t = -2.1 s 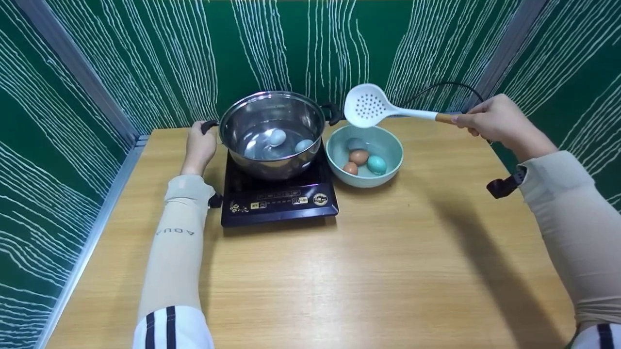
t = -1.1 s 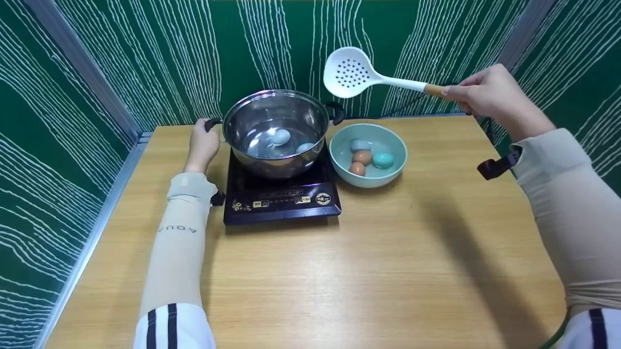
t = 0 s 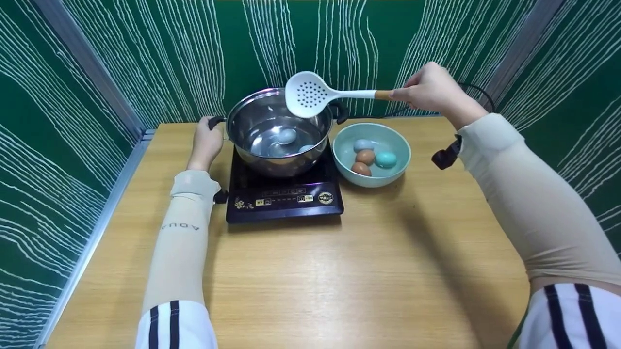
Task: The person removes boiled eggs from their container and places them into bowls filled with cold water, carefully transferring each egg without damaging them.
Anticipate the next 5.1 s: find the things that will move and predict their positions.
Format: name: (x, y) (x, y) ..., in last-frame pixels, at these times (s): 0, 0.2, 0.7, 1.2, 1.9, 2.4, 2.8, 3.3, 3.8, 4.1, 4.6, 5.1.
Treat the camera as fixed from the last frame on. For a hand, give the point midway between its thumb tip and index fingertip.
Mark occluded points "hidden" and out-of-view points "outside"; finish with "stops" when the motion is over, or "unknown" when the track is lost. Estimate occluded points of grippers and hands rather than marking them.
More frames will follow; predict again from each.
white slotted spoon with wooden handle: (331, 94) (326, 97) (327, 96) (320, 104) (307, 126) (292, 140) (288, 145) (290, 135) (302, 122) (310, 117) (322, 111) (337, 106)
pale blue egg: (286, 137) (286, 137) (286, 137) (286, 137) (277, 146) (263, 151) (256, 149) (256, 138) (269, 122) (276, 116) (287, 106) (302, 100)
right hand: (404, 95) (398, 97) (393, 94) (382, 101) (369, 111) (357, 123) (353, 127) (359, 123) (373, 115) (382, 112) (397, 108) (412, 105)

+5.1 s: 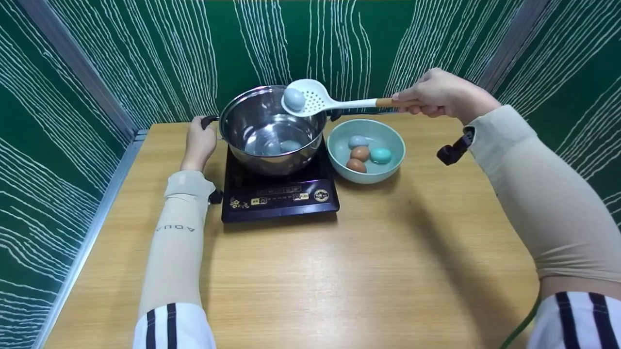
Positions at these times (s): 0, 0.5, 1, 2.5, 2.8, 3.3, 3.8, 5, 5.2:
white slotted spoon with wooden handle: (330, 104) (345, 96) (363, 93) (388, 113) (384, 126) (380, 141) (377, 145) (376, 129) (381, 116)
pale blue egg: (294, 99) (310, 90) (328, 85) (354, 104) (351, 118) (349, 136) (342, 149) (357, 164) (357, 164)
right hand: (404, 102) (422, 98) (441, 97) (461, 123) (456, 133) (451, 146) (447, 149) (453, 134) (454, 126)

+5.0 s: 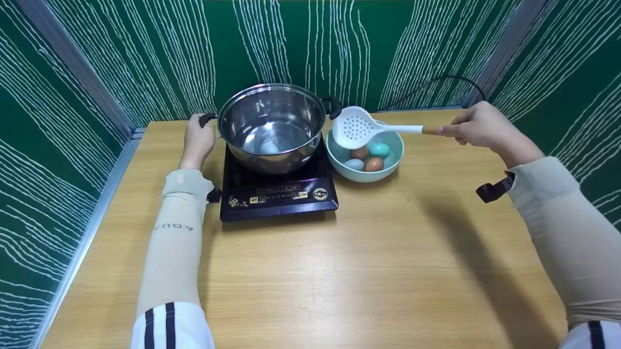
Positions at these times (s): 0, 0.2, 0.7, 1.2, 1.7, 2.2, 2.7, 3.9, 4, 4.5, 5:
white slotted spoon with wooden handle: (376, 127) (380, 114) (383, 86) (371, 65) (344, 74) (330, 87) (319, 98) (307, 128) (303, 132) (282, 140) (297, 116)
pale blue egg: (270, 148) (270, 148) (270, 148) (270, 148) (270, 148) (270, 148) (270, 148) (260, 141) (256, 140) (248, 131) (255, 124)
right hand: (453, 133) (454, 124) (462, 99) (456, 76) (428, 77) (405, 82) (384, 86) (361, 102) (359, 105) (343, 119) (348, 103)

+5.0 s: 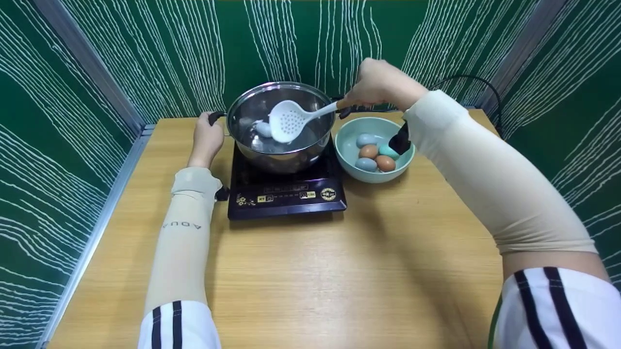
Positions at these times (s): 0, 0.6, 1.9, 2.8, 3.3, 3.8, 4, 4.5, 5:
white slotted spoon with wooden handle: (306, 116) (308, 119) (285, 139) (296, 130) (310, 121) (321, 110) (327, 107) (340, 97) (361, 91)
pale blue egg: (263, 129) (264, 126) (248, 140) (274, 133) (286, 123) (297, 111) (303, 107) (314, 97) (334, 89)
right hand: (359, 104) (355, 109) (355, 120) (368, 118) (385, 114) (398, 107) (405, 105) (419, 97) (443, 94)

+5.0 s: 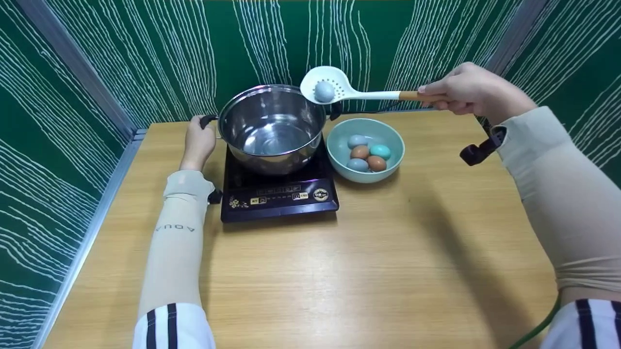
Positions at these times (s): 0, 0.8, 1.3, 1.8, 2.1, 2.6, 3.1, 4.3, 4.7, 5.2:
white slotted spoon with wooden handle: (349, 93) (379, 95) (391, 107) (388, 123) (384, 132) (373, 142) (372, 137) (393, 112) (412, 110) (430, 129)
pale blue egg: (324, 91) (353, 92) (366, 103) (365, 121) (360, 131) (347, 146) (346, 157) stops
right hand: (429, 94) (457, 101) (464, 117) (458, 137) (452, 145) (439, 158) (440, 158) (449, 152) (457, 154) (464, 164)

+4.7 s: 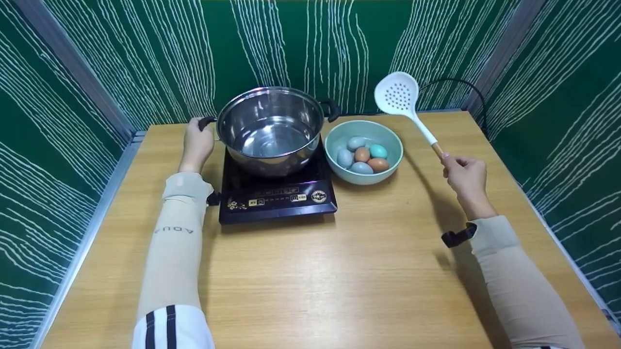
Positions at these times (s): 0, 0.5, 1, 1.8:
white slotted spoon with wooden handle: (410, 112) (429, 131) (427, 143) (426, 143)
right hand: (455, 156) (462, 166) (459, 173) (457, 180)

